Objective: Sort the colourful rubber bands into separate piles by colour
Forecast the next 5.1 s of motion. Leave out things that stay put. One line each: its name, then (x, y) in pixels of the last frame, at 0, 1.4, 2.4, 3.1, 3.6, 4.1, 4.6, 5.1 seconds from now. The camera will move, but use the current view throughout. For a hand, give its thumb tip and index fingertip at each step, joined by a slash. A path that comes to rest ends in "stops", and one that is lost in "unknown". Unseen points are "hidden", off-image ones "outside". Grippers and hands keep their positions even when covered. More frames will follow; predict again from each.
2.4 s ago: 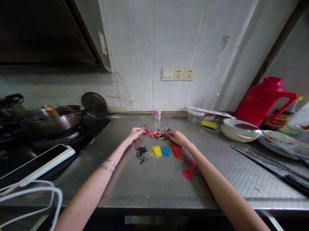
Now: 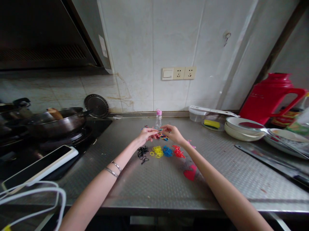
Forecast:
black rubber band: (160, 132) (157, 142) (151, 150) (146, 151) hidden hidden hidden hidden
left hand: (157, 133)/(159, 132) (159, 138)/(161, 142) (151, 152)/(152, 151) (147, 152)/(148, 151) (151, 139)/(150, 141) (148, 132)/(148, 134) (145, 133)/(145, 134) (148, 137)/(148, 137)
right hand: (162, 132)/(161, 128) (170, 132)/(167, 130) (170, 134)/(167, 132) (173, 137)/(171, 136) (171, 137)/(169, 136) (174, 133)/(171, 131) (188, 138)/(184, 137) (184, 135)/(181, 135)

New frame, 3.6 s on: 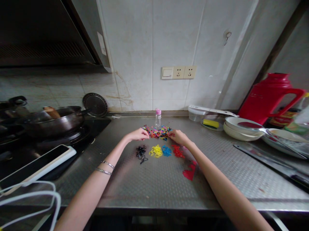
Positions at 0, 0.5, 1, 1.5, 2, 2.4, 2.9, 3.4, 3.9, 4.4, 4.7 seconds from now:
red rubber band: hidden hidden hidden (145, 134) (145, 133) (159, 134) (173, 140) (168, 135) (176, 147) hidden hidden
pink rubber band: hidden hidden hidden hidden hidden hidden (174, 131) (172, 135) (185, 138) hidden hidden
left hand: (150, 138)/(149, 140) (147, 132)/(147, 134) (144, 133)/(144, 133) (147, 137)/(147, 137) (148, 134)/(148, 135) (163, 136)/(163, 137) (171, 140)/(172, 141) (169, 136)/(169, 136) (175, 148)/(176, 147) (159, 131)/(160, 133) (148, 128)/(150, 129)
right hand: (170, 137)/(168, 136) (173, 132)/(171, 131) (187, 138)/(183, 137) (183, 134)/(181, 134) (184, 134)/(180, 134) (179, 134)/(176, 133) (175, 130)/(174, 131) (173, 136)/(172, 136) (190, 138)/(185, 137) (176, 134)/(175, 134) (176, 134)/(174, 134)

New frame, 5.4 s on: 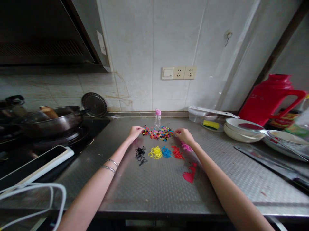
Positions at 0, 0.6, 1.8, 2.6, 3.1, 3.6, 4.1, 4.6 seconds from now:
blue rubber band: hidden hidden (167, 126) (161, 132) (165, 149) (163, 151) hidden hidden
black rubber band: hidden hidden hidden (158, 133) (140, 138) (135, 148) hidden hidden
left hand: (144, 129)/(144, 130) (144, 129)/(144, 131) (165, 142)/(166, 142) (159, 133)/(159, 133) (139, 138)/(139, 138) (135, 146)/(134, 146) (137, 138)/(136, 140) (138, 131)/(137, 133)
right hand: (176, 133)/(175, 134) (175, 131)/(174, 131) (169, 127)/(168, 128) (162, 132)/(161, 135) (168, 152)/(164, 147) (165, 153)/(161, 147) (170, 142)/(167, 141) (177, 135)/(173, 134)

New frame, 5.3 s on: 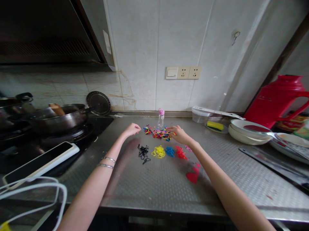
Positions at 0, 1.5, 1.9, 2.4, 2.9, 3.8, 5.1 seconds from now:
yellow rubber band: hidden hidden (145, 129) (159, 148) hidden hidden hidden
left hand: (141, 130)/(141, 131) (145, 130)/(146, 132) (145, 129)/(145, 130) (158, 150)/(159, 149) (158, 141)/(157, 144) (145, 136)/(145, 136) (165, 136)/(165, 135)
right hand: (169, 134)/(165, 132) (174, 134)/(170, 132) (174, 133)/(169, 132) (171, 139)/(169, 137) (171, 140)/(169, 141) (174, 142)/(171, 145) (166, 135)/(166, 139)

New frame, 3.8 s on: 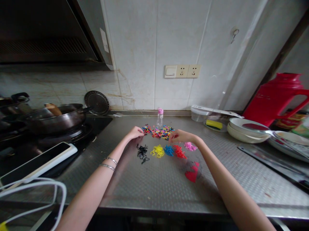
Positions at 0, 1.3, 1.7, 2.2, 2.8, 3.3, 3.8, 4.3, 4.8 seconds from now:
red rubber band: hidden (164, 134) (177, 141) hidden hidden hidden hidden hidden hidden
black rubber band: hidden hidden hidden (143, 134) (144, 147) hidden hidden hidden hidden
yellow rubber band: hidden hidden hidden hidden (168, 137) (167, 137) (151, 141) (153, 144) hidden
left hand: (144, 135)/(144, 135) (164, 135)/(163, 135) (146, 131)/(147, 132) (144, 134)/(144, 135) (142, 147)/(142, 146) (145, 140)/(145, 140) (145, 132)/(144, 133) (148, 142)/(148, 144) (148, 136)/(148, 138)
right hand: (173, 142)/(170, 144) (165, 135)/(165, 138) (178, 141)/(179, 144) (181, 144)/(182, 145) (173, 139)/(170, 139) (171, 139)/(170, 140) (158, 142)/(156, 144) (155, 143)/(154, 144) (149, 149)/(147, 149)

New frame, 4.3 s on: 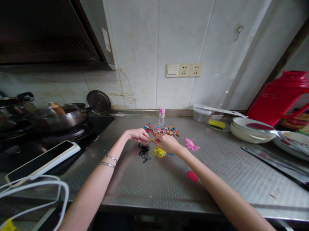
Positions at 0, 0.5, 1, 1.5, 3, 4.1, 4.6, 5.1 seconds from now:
black rubber band: hidden hidden hidden hidden (171, 135) (142, 149) hidden hidden
left hand: (150, 142)/(150, 143) (150, 135)/(149, 137) (159, 139)/(157, 141) (157, 138)/(157, 139) (152, 133)/(151, 135) (143, 128)/(143, 129) (145, 132)/(146, 132) (146, 127)/(147, 128)
right hand: (156, 142)/(156, 143) (151, 148)/(149, 148) (171, 131)/(169, 131) (174, 135)/(172, 135) (172, 135)/(171, 135) (145, 151)/(142, 146) (169, 129)/(167, 128) (177, 134)/(175, 133)

